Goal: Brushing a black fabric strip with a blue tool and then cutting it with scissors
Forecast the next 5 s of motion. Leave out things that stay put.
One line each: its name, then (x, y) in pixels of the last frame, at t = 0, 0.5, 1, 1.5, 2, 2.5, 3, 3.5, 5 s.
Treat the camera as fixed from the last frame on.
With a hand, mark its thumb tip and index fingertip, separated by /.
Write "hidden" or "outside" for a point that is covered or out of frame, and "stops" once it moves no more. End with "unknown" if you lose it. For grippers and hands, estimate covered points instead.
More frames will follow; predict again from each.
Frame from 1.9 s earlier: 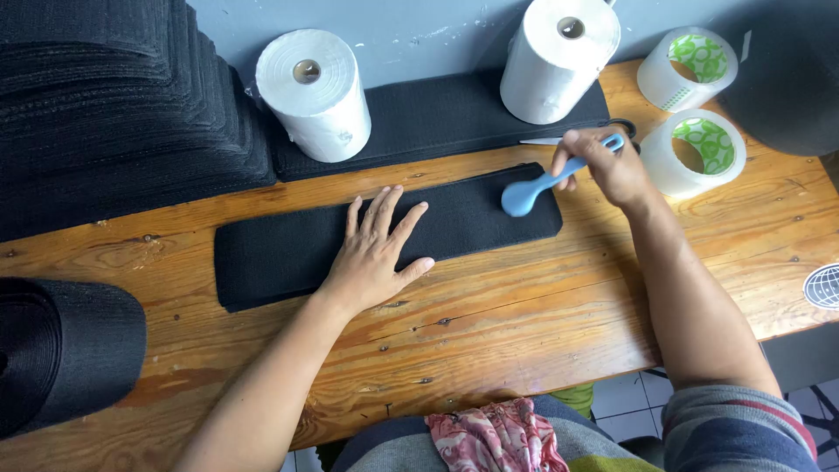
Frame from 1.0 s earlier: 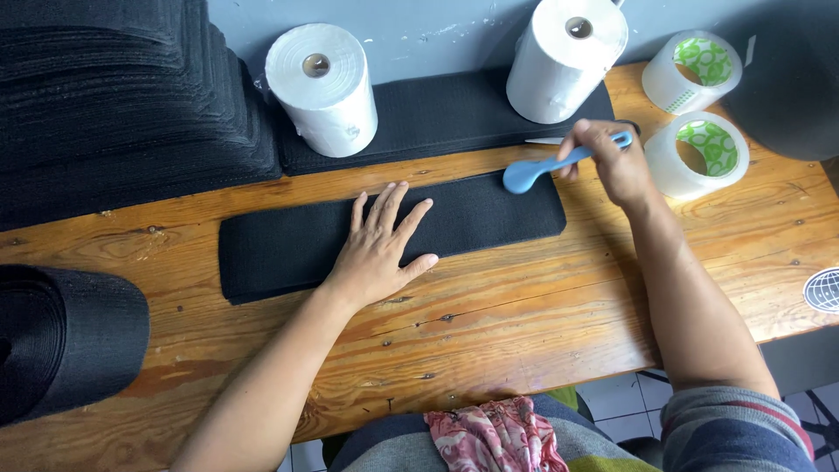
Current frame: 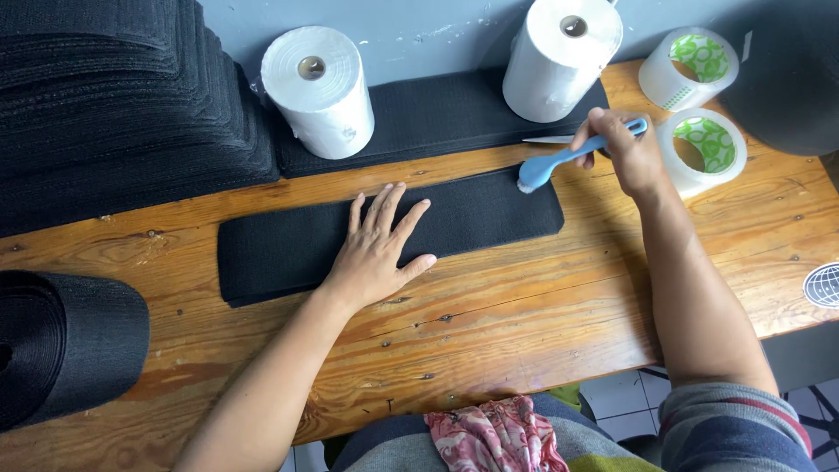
blue plastic brush: (577, 152) (564, 161) (544, 187) (539, 190) (543, 184) (560, 161) (569, 153) (570, 155) (545, 191)
right hand: (591, 111)/(572, 144) (575, 121)/(557, 151) (549, 146)/(541, 179) (542, 152)/(532, 186) (550, 147)/(538, 181) (572, 122)/(554, 153) (582, 111)/(563, 141) (584, 113)/(567, 145) (547, 149)/(536, 185)

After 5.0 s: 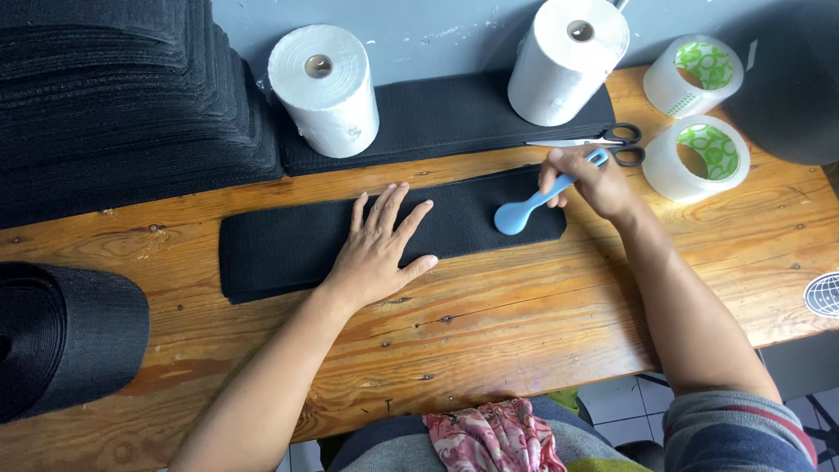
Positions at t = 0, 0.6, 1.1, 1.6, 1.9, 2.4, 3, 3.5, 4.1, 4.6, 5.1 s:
blue plastic brush: (548, 194) (552, 189) (564, 163) (573, 158) (561, 176) (568, 169) (563, 190) (574, 187) (570, 188) (570, 186) (579, 180)
left hand: (435, 259)/(429, 204) (435, 260)/(429, 204) (435, 259)/(429, 204) (435, 259)/(429, 203) (435, 259)/(429, 204) (435, 259)/(429, 204) (435, 260)/(430, 204) (438, 259)/(428, 203) (379, 280)/(375, 210) (354, 272)/(345, 203) (333, 251)/(324, 194)
right hand: (551, 152)/(540, 188) (557, 147)/(545, 182) (574, 125)/(555, 157) (588, 117)/(568, 149) (572, 132)/(558, 165) (579, 126)/(562, 157) (570, 147)/(556, 193) (496, 215)/(495, 170) (492, 223)/(493, 173) (494, 219)/(492, 169) (508, 197)/(505, 175)

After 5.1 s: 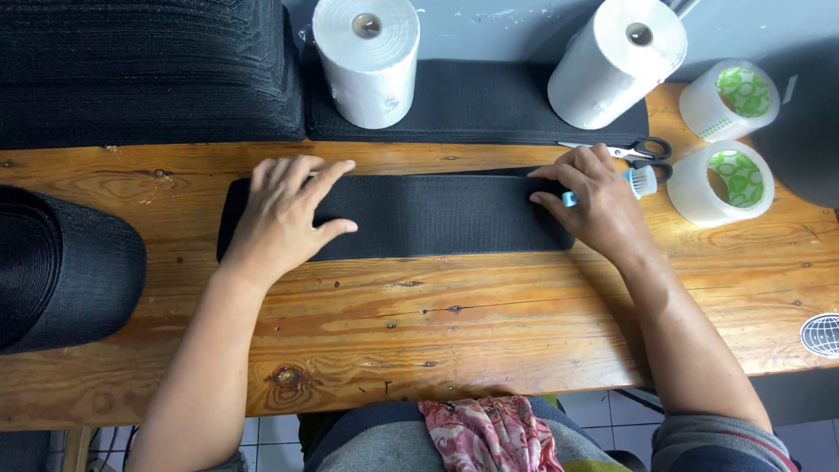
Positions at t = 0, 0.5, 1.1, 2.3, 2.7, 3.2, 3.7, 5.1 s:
blue plastic brush: (611, 189) (662, 181) (608, 210) (592, 210) (617, 200) (660, 178) (566, 176) (600, 161)
black fabric strip: (404, 215) (412, 188) (387, 201) (377, 190) (377, 193) (378, 191) (387, 193) (387, 191)
left hand: (350, 224)/(350, 163) (308, 187)/(283, 185) (305, 245)/(297, 226) (426, 229)/(424, 166) (435, 228)/(446, 189) (434, 225)/(456, 189) (471, 232)/(482, 191) (477, 240)/(488, 193)
right hand: (535, 195)/(536, 172) (568, 177)/(583, 174) (531, 228)/(536, 226) (511, 218)/(523, 208) (540, 199)/(543, 194) (753, 165)/(675, 195) (601, 137)/(576, 175) (646, 117)/(614, 155)

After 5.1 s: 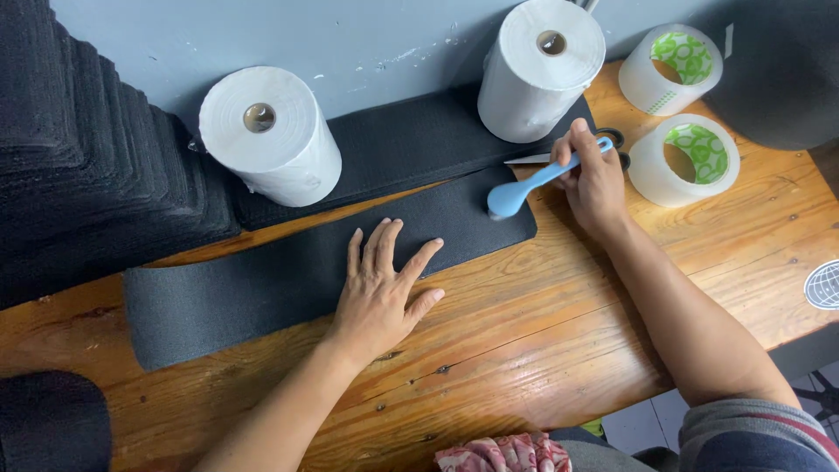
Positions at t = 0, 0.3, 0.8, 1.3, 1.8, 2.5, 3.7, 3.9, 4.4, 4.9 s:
blue plastic brush: (547, 174) (544, 180) (554, 156) (549, 179) (532, 185) (526, 166) (546, 189) (539, 208) (524, 217) (505, 209)
left hand: (441, 293)/(439, 242) (420, 276)/(429, 237) stops
right hand: (580, 119)/(560, 164) (590, 119)/(560, 171) (602, 110)/(570, 148) (572, 122)/(561, 168) (556, 132)/(540, 173) (561, 134)/(538, 153) (584, 124)/(565, 170) (561, 143)/(549, 190) (541, 153)/(530, 194) (533, 156)/(519, 195)

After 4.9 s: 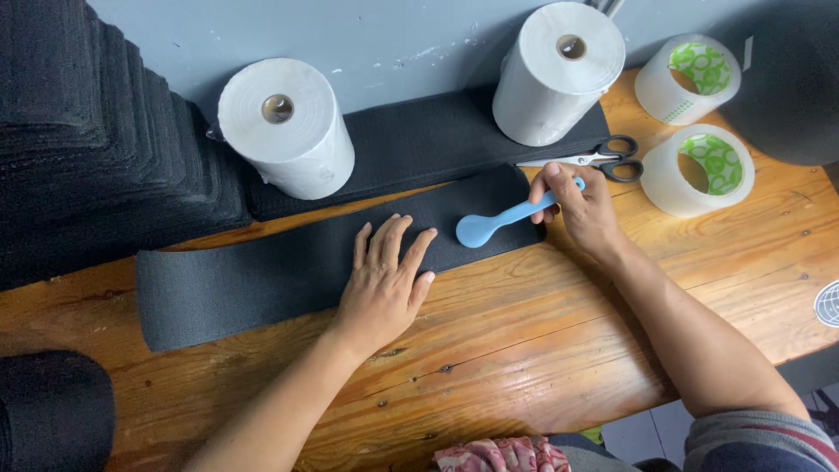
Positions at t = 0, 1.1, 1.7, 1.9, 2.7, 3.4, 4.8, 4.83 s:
blue plastic brush: (516, 211) (506, 191) (497, 208) (541, 166) (509, 227) (552, 195) (519, 188) (520, 188)
black fabric strip: (341, 261) (341, 260) (341, 261) (341, 260) (341, 262) (346, 258) (370, 252) (371, 250)
right hand: (548, 159)/(531, 197) (527, 176)/(515, 182) (513, 197)/(504, 202) (555, 150)/(543, 161) (523, 208)/(517, 222) (570, 171)/(558, 191) (526, 182)/(516, 183) (528, 177)/(518, 179)

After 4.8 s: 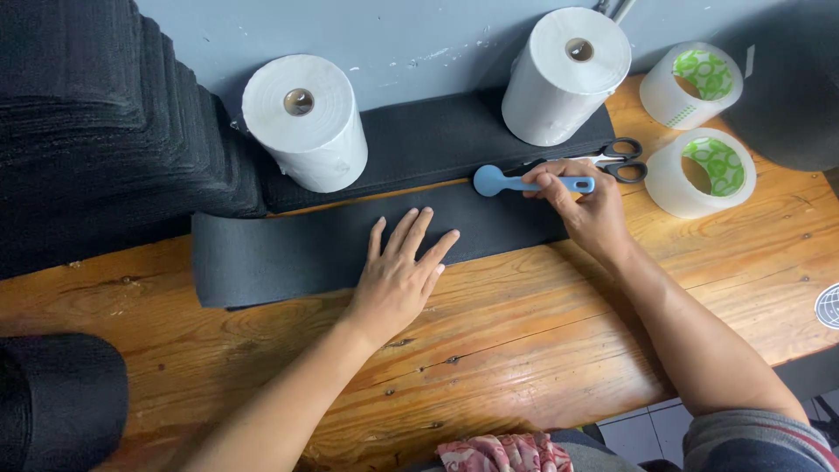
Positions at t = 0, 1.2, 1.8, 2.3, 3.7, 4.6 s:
blue plastic brush: (530, 185) (544, 208) (561, 211) (559, 191) (541, 194) (541, 193)
black fabric strip: (383, 243) (400, 237) stops
black fabric strips with orange logo: (385, 275) (404, 270) stops
left hand: (436, 266)/(455, 235) (448, 277)/(457, 234) (448, 277)/(457, 234) (447, 278)/(451, 234) (454, 285)/(452, 237) (455, 284)/(452, 237)
right hand: (538, 174)/(527, 176) (554, 186)/(545, 203) (567, 187)/(559, 209) (571, 168)/(559, 186) (549, 178)/(538, 191) (549, 182)/(538, 194)

